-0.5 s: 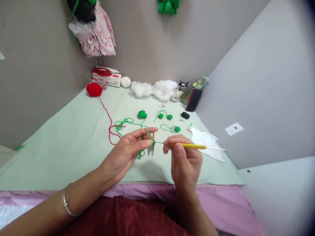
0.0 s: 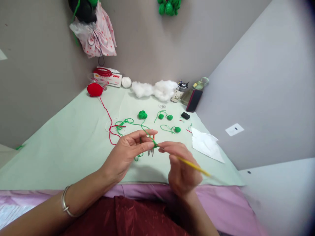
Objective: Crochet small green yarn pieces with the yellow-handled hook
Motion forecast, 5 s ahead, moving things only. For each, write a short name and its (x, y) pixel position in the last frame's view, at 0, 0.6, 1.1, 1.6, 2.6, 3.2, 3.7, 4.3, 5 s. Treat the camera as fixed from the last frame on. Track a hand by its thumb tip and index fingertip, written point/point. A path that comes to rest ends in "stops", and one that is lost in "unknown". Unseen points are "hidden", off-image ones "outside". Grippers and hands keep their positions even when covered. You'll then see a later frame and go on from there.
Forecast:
yellow-handled crochet hook: (187, 163) (187, 151) (192, 149) (181, 149) (192, 158) (190, 159) (187, 159) (167, 176) (186, 152)
right hand: (170, 154)/(162, 150) (172, 146)/(165, 146) (174, 143)/(169, 142) (166, 144)/(162, 142) (174, 151)/(166, 149) (173, 151)/(164, 151) (169, 151)/(161, 150) (159, 153)/(154, 149) (169, 146)/(163, 145)

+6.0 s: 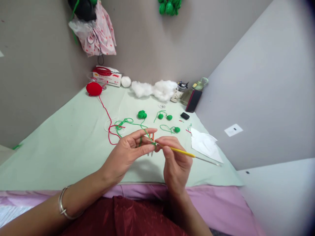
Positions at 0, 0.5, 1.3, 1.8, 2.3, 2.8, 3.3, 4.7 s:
yellow-handled crochet hook: (180, 151) (174, 158) (185, 145) (194, 159) (182, 174) (191, 151) (189, 157) (194, 152)
left hand: (157, 145)/(157, 131) (158, 142)/(156, 125) (156, 145)/(157, 131) (154, 145)/(157, 132) (153, 146)/(156, 134) (155, 142)/(156, 129) (154, 139)/(156, 134) (156, 142)/(155, 142)
right hand: (163, 146)/(156, 144) (163, 146)/(157, 142) (177, 141)/(169, 143) (174, 152)/(166, 149) (163, 157)/(157, 152) (177, 147)/(169, 145) (169, 148)/(164, 144) (178, 146)/(171, 144)

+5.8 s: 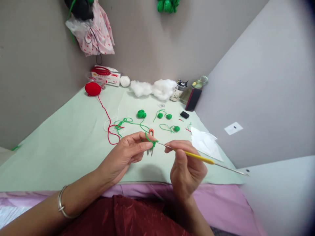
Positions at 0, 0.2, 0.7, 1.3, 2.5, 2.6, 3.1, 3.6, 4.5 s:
yellow-handled crochet hook: (196, 157) (196, 162) (191, 169) (184, 159) (174, 179) (162, 178) (184, 147) (186, 159) (161, 179)
left hand: (156, 142)/(156, 143) (156, 142)/(155, 143) (160, 146)/(163, 138) (159, 149)/(157, 127) (157, 147)/(155, 129) (159, 146)/(158, 130) (159, 146)/(160, 133) (158, 146)/(158, 130) (157, 145)/(156, 129)
right hand: (179, 148)/(172, 146) (176, 151)/(169, 148) (172, 152)/(165, 149) (163, 151)/(160, 149) (158, 156)/(151, 152) (158, 155)/(150, 151) (169, 144)/(166, 138) (166, 148)/(162, 145) (156, 157)/(148, 151)

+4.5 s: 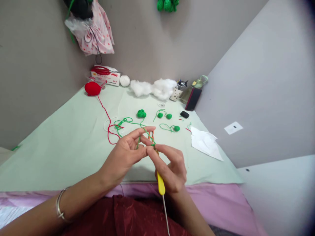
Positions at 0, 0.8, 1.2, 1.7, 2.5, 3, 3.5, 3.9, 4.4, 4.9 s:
yellow-handled crochet hook: (160, 178) (190, 147) (188, 146) (182, 152) (177, 173) (185, 153) (182, 149) (190, 145) (168, 180) (185, 161)
left hand: (157, 145)/(155, 129) (157, 142)/(159, 132) (157, 144)/(160, 131) (159, 149)/(160, 134) (155, 146)/(156, 131) (158, 146)/(158, 131) (158, 145)/(158, 132) (157, 147)/(158, 133) (159, 148)/(153, 126) (158, 147)/(155, 129)
right hand: (156, 157)/(148, 151) (177, 142)/(169, 143) (176, 143)/(168, 144) (167, 145)/(160, 146) (158, 157)/(152, 150) (167, 145)/(159, 145) (169, 142)/(163, 143) (179, 143)/(169, 144) (157, 158)/(150, 152) (165, 152)/(159, 149)

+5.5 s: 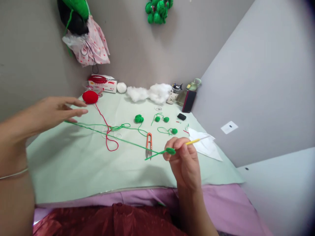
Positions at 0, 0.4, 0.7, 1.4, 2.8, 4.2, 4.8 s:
yellow-handled crochet hook: (191, 142) (185, 142) (184, 141) (192, 144) (185, 166) (164, 183) (166, 184)
small green crochet piece with trailing yarn: (170, 151) (164, 150) (164, 149) (169, 152) (151, 166) (150, 146) (155, 152)
left hand: (90, 110)/(91, 109) (126, 123)/(130, 118) (145, 127)/(157, 131) (105, 118)/(101, 118) (93, 102)/(99, 113) (151, 148)/(159, 131) (158, 151)/(160, 137)
right hand: (183, 143)/(176, 149) (175, 141)/(169, 149) (176, 142)/(169, 148) (182, 145)/(174, 150) (166, 167)/(156, 170) (156, 163)/(148, 153) (157, 163)/(150, 158)

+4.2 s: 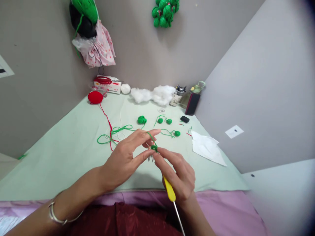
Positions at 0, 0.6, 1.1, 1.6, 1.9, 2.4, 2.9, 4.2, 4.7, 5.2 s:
yellow-handled crochet hook: (168, 186) (170, 187) (172, 180) (186, 155) (188, 148) (188, 148) (190, 158) (192, 158) (188, 166) (187, 149)
small green crochet piece with trailing yarn: (155, 148) (159, 154) (157, 150) (157, 151) (155, 153) (155, 153) (158, 154) (155, 152) (157, 149) (157, 154)
left hand: (155, 150)/(163, 133) (162, 153)/(164, 139) (160, 150)/(160, 135) (159, 149)/(159, 135) (157, 149)/(161, 138) (158, 150)/(164, 142) (160, 153)/(160, 138) (156, 149)/(156, 132) (158, 147)/(161, 140) (158, 151)/(159, 138)
right hand: (160, 165)/(152, 155) (161, 165)/(154, 160) (164, 157)/(158, 152) (170, 151)/(165, 149) (179, 144)/(173, 148) (180, 144)/(174, 148) (174, 152)/(167, 151) (177, 151)/(169, 151) (168, 155)/(162, 150) (177, 148)/(168, 150)

